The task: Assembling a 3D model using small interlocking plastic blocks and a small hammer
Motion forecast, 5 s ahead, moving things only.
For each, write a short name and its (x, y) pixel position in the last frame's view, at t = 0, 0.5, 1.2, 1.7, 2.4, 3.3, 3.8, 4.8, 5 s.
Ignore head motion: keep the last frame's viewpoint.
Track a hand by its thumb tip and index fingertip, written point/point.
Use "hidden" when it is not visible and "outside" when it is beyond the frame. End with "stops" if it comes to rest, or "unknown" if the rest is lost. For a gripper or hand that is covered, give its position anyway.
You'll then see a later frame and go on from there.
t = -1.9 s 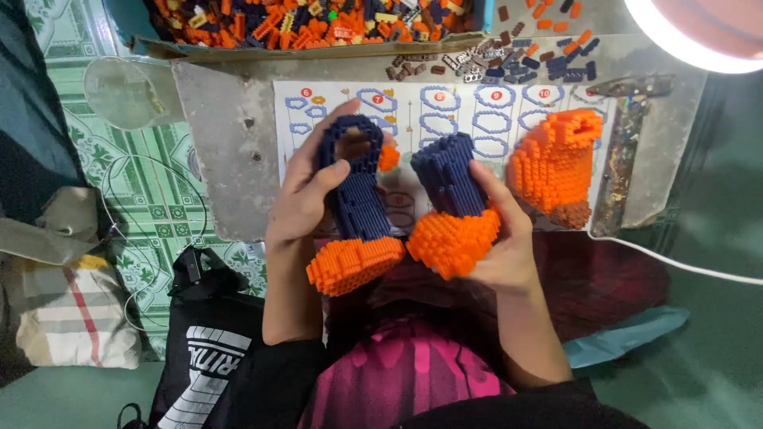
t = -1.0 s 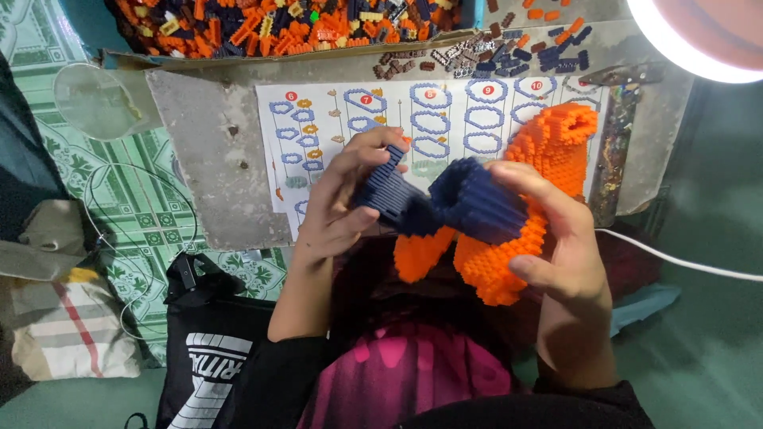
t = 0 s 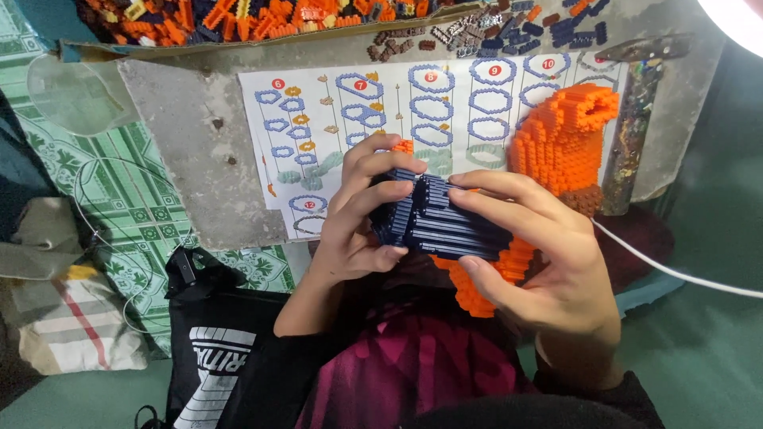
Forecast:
navy and orange block leg with hip ring and tail: (395, 214) (393, 214) (401, 219) (393, 223) (424, 282) (431, 297) (431, 299) (432, 307) (433, 305)
navy and orange block leg: (471, 236) (473, 234) (502, 265) (491, 242) (499, 266) (495, 281) (495, 283) (490, 299) (491, 297)
left hand: (416, 248)/(417, 191) (417, 245)/(415, 178) (404, 268)/(398, 215) (416, 259)/(407, 201) (397, 260)/(422, 186) (408, 264)/(428, 178) (406, 263)/(426, 181) (400, 260)/(429, 187) (404, 260)/(432, 188)
right hand: (467, 271)/(451, 201) (470, 260)/(454, 193) (532, 268)/(481, 223) (585, 326)/(473, 198) (531, 400)/(500, 230) (506, 407)/(503, 239) (513, 409)/(506, 242) (477, 328)/(506, 260) (482, 327)/(507, 262)

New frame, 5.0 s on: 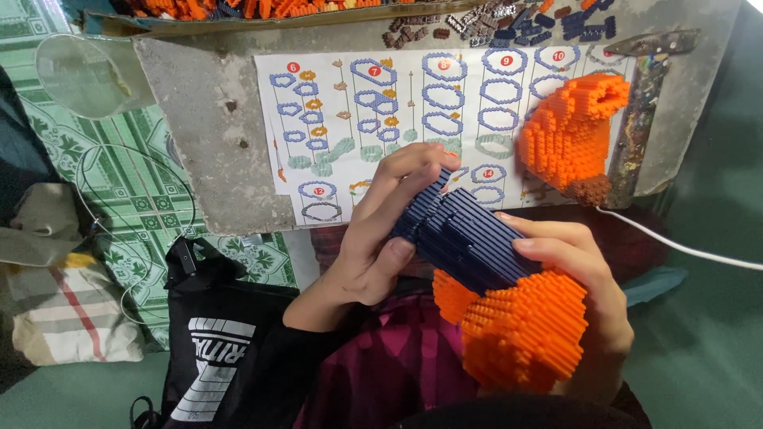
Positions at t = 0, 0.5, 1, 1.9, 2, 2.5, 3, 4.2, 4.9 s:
navy and orange block leg with hip ring and tail: (445, 286) (442, 287) (445, 289) (445, 287) (444, 288) (435, 284) (432, 286) (447, 312) (449, 326)
navy and orange block leg: (501, 281) (496, 278) (502, 277) (502, 273) (502, 274) (499, 277) (495, 288) (513, 301) (539, 317)
left hand: (415, 242)/(446, 169) (415, 237)/(449, 175) (419, 240)/(450, 168) (421, 241)/(448, 163) (421, 240)/(450, 163) (423, 241)/(454, 177) (421, 249)/(456, 184) (410, 265)/(450, 189) (427, 291)/(469, 218)
right hand: (491, 312)/(518, 245) (449, 385)/(514, 244) (482, 304)/(524, 241) (463, 353)/(524, 237) (466, 390)/(523, 237) (462, 384)/(515, 239) (459, 391)/(516, 251) (505, 324)/(525, 262) (520, 359)/(559, 289)

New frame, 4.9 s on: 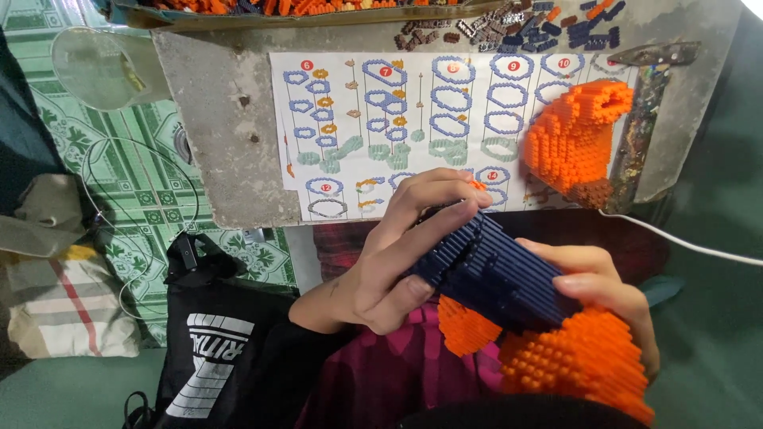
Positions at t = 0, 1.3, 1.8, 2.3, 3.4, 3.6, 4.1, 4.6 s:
navy and orange block leg with hip ring and tail: (457, 313) (453, 306) (453, 306) (449, 293) (459, 345) (472, 357) (485, 367) (489, 368)
navy and orange block leg: (542, 310) (527, 314) (521, 314) (586, 302) (600, 336) (604, 343) (647, 336) (638, 328)
left hand: (435, 280)/(477, 209) (445, 277)/(481, 222) (436, 273)/(478, 211) (424, 226)/(472, 187) (450, 285)/(502, 225) (461, 300)/(508, 234) (471, 324)/(517, 251) (465, 322)/(514, 256)
right hand: (523, 351)/(562, 281) (519, 342)/(562, 294) (520, 339)/(555, 297) (612, 312)/(625, 270) (534, 352)/(729, 322) (540, 352)/(664, 314) (742, 351)/(705, 293) (566, 350)/(665, 264)

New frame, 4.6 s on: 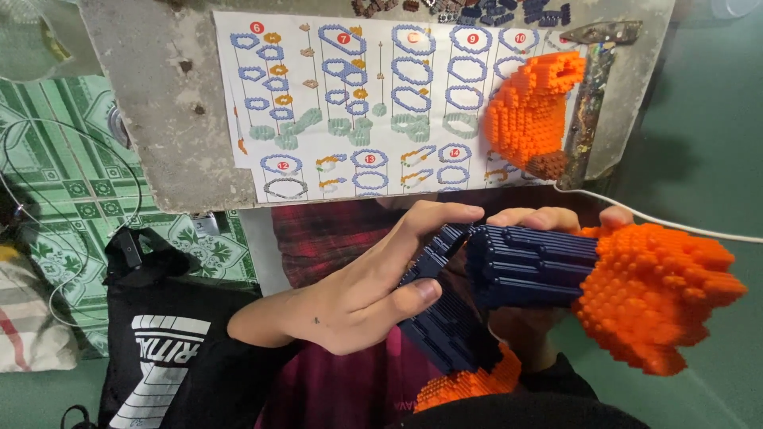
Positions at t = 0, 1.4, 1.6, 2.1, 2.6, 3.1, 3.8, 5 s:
navy and orange block leg with hip ring and tail: (453, 325) (443, 329) (447, 327) (449, 327) (450, 329) (447, 322) (405, 272) (381, 258)
navy and orange block leg: (590, 280) (564, 308) (560, 304) (556, 300) (556, 317) (539, 313) (497, 283) (487, 279)
left hand: (428, 281)/(474, 212) (431, 270)/(484, 199) (435, 268)/(482, 195) (435, 269)/(480, 197) (438, 289)/(485, 215) (449, 291)/(481, 222) (438, 295)/(442, 195) (422, 295)/(431, 218)
right hand: (526, 309)/(611, 219) (533, 356)/(576, 248) (534, 349)/(573, 247) (553, 334)/(583, 246) (541, 347)/(588, 282) (494, 326)/(563, 276) (443, 315)/(522, 230) (447, 294)/(516, 264)

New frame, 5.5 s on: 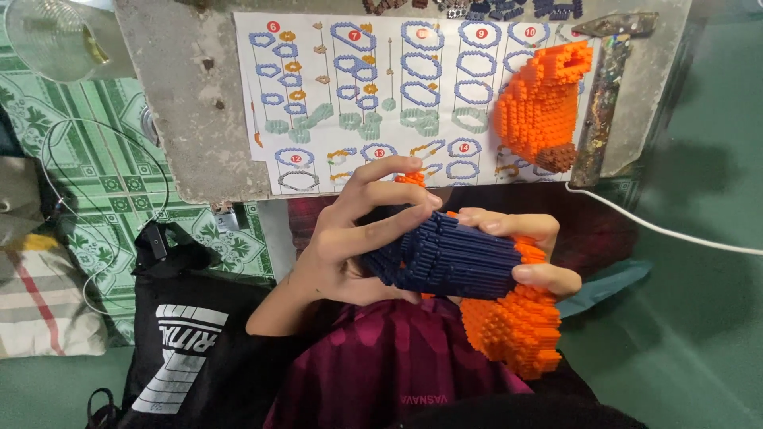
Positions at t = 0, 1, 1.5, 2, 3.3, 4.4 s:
navy and orange block leg with hip ring and tail: (387, 248) (397, 239) (413, 271) (419, 283) (425, 282) (397, 228)
left hand: (427, 306)/(437, 217) (416, 270)/(430, 228) (406, 261)/(428, 197) (401, 255)/(422, 179) (421, 263)/(448, 190) (436, 284)/(439, 227)
right hand: (483, 294)/(525, 277) (429, 296)/(522, 264) (438, 296)/(538, 249) (436, 291)/(539, 248) (535, 271)/(471, 247) (434, 302)/(513, 266)

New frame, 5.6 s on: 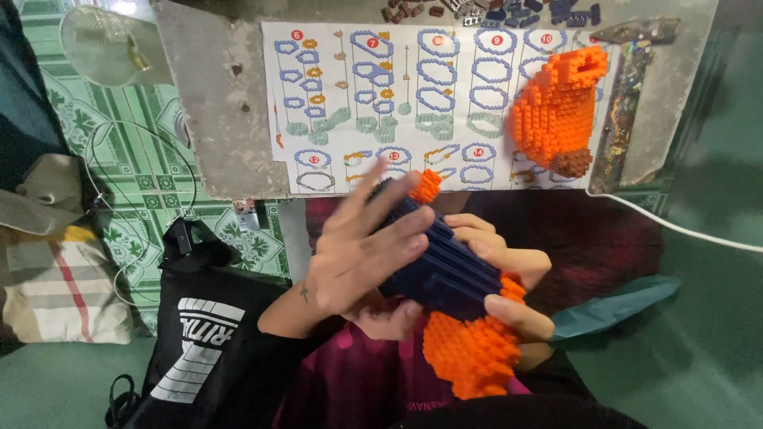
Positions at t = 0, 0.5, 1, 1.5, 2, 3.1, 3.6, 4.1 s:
navy and orange block leg with hip ring and tail: (399, 205) (403, 198) (397, 194) (256, 118) (267, 107) (248, 91) stops
navy and orange block leg: (459, 304) (398, 302) (397, 293) (364, 182) (371, 141) (356, 116) (352, 112) (347, 107)
small worn metal hammer: (624, 95) (624, 95) (624, 95) (624, 95) (624, 95) (694, 87) (446, 172) (434, 168)
left hand: (425, 290)/(431, 239) (382, 319)/(366, 258) (379, 303)/(369, 245) (383, 194)/(328, 139) (388, 137)/(372, 92) (379, 115)/(224, 115) (387, 116)/(227, 113) (389, 116)/(231, 112)
right hand: (488, 310)/(481, 253) (388, 312)/(422, 331) (419, 309)/(430, 278) (357, 193)/(391, 153) (372, 178)/(383, 110) (662, 135)/(714, 98) (498, 228)/(496, 216) (494, 228)/(488, 219)

